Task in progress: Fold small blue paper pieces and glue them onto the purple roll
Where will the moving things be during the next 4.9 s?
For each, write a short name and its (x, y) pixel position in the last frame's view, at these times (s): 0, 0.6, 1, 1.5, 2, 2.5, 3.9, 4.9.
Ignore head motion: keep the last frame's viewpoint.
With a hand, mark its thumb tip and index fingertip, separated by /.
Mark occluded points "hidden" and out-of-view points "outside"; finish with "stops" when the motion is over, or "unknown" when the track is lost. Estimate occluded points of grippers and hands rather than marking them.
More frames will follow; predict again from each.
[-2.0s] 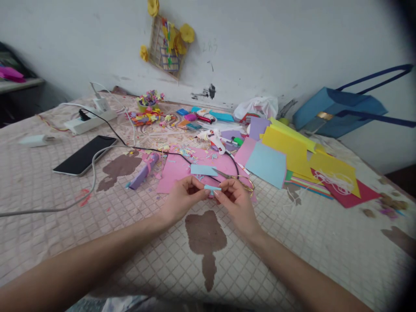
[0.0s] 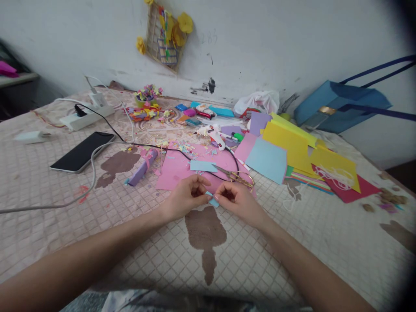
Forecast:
small light blue paper piece: (213, 200) (211, 192) (212, 196) (211, 191) (212, 192) (212, 193) (212, 190) (210, 190)
left hand: (215, 198)/(210, 187) (217, 197)/(211, 200) (214, 187)/(211, 201) (219, 199)/(212, 204) (217, 193)/(211, 197) (214, 187)/(208, 197) (214, 192)/(209, 187) (215, 194)/(210, 191)

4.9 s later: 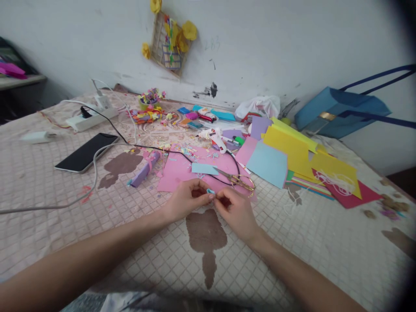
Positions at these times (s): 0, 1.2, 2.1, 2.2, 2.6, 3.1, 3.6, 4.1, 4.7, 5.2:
left hand: (217, 197)/(212, 193) (210, 192)/(211, 190) (213, 189)/(206, 190) (212, 189)/(205, 189) (212, 189)/(204, 183) (212, 190)/(207, 184) (214, 191)/(208, 184) (213, 191)/(208, 184) (213, 196)/(210, 185) (217, 200)/(213, 195)
right hand: (215, 199)/(218, 205) (219, 196)/(218, 189) (219, 189)/(223, 192) (219, 190)/(223, 186) (218, 190)/(220, 185) (217, 190)/(219, 186) (217, 190)/(219, 187) (216, 190)/(218, 188) (214, 195)/(217, 200) (218, 197)/(220, 203)

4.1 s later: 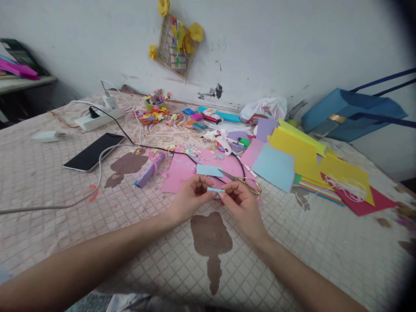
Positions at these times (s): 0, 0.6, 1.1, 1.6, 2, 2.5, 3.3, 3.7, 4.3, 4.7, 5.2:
small light blue paper piece: (216, 192) (215, 194) (219, 199) (219, 201) (218, 196) (217, 192) (220, 192) (226, 189) (219, 192) (217, 191) (218, 188)
left hand: (220, 193)/(213, 187) (219, 199)/(215, 187) (223, 203)/(218, 198) (221, 194)/(216, 203) (223, 198)/(215, 205) (223, 198)/(214, 204) (224, 204)/(215, 207) (217, 189)/(219, 196) (217, 191)/(215, 190) (215, 188)/(213, 187) (218, 189)/(216, 189)
right hand: (222, 193)/(224, 190) (220, 198)/(223, 203) (224, 200)/(226, 207) (221, 198)/(227, 205) (222, 196)/(227, 204) (222, 194)/(225, 202) (223, 192)/(222, 196) (228, 190)/(230, 192) (223, 196)/(223, 187) (226, 196)/(225, 192) (225, 192)/(227, 196)

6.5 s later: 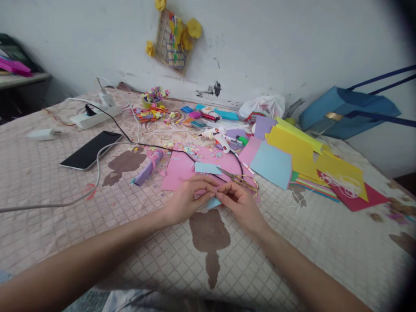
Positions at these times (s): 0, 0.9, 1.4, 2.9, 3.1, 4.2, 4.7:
small light blue paper piece: (214, 202) (212, 204) (217, 187) (213, 189) (213, 190) (211, 191) (211, 194)
left hand: (217, 193)/(222, 196) (215, 191)/(218, 196) (206, 174)/(204, 170) (213, 182)/(208, 186) (213, 184)/(209, 186) (214, 186)/(211, 183) (214, 185)/(212, 184)
right hand: (217, 194)/(218, 194) (216, 196)/(218, 196) (227, 188)/(226, 184) (220, 195)/(218, 188) (220, 195)/(218, 190) (222, 194)/(217, 192) (221, 196)/(215, 193)

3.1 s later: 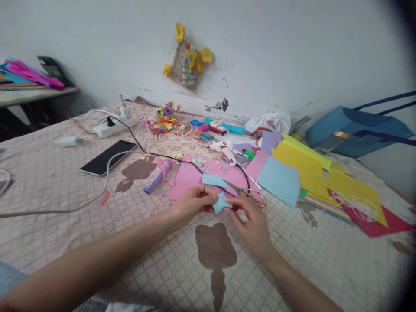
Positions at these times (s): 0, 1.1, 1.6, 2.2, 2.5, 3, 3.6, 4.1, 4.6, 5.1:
small light blue paper piece: (221, 203) (219, 204) (218, 206) (218, 209) (218, 208) (218, 207) (218, 207) (218, 212) (223, 211) (223, 211)
left hand: (221, 197)/(216, 199) (222, 199)/(218, 196) (223, 198)/(219, 196) (223, 202)/(219, 197) (223, 201)/(217, 196) (223, 199)/(218, 198) (223, 202)/(218, 197) (224, 205)/(221, 199) (224, 209)/(223, 198) (226, 211)/(223, 201)
right hand: (227, 209)/(226, 204) (230, 207)/(225, 205) (228, 210)/(223, 206) (229, 211)/(222, 212) (225, 212)/(223, 208) (228, 210)/(224, 211) (228, 210)/(223, 212) (226, 212)/(220, 210) (230, 207)/(229, 208) (229, 207)/(226, 207)

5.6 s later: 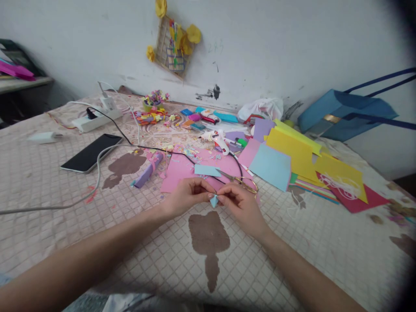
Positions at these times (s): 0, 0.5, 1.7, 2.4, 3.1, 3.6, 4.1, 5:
small light blue paper piece: (214, 201) (214, 201) (214, 200) (216, 198) stops

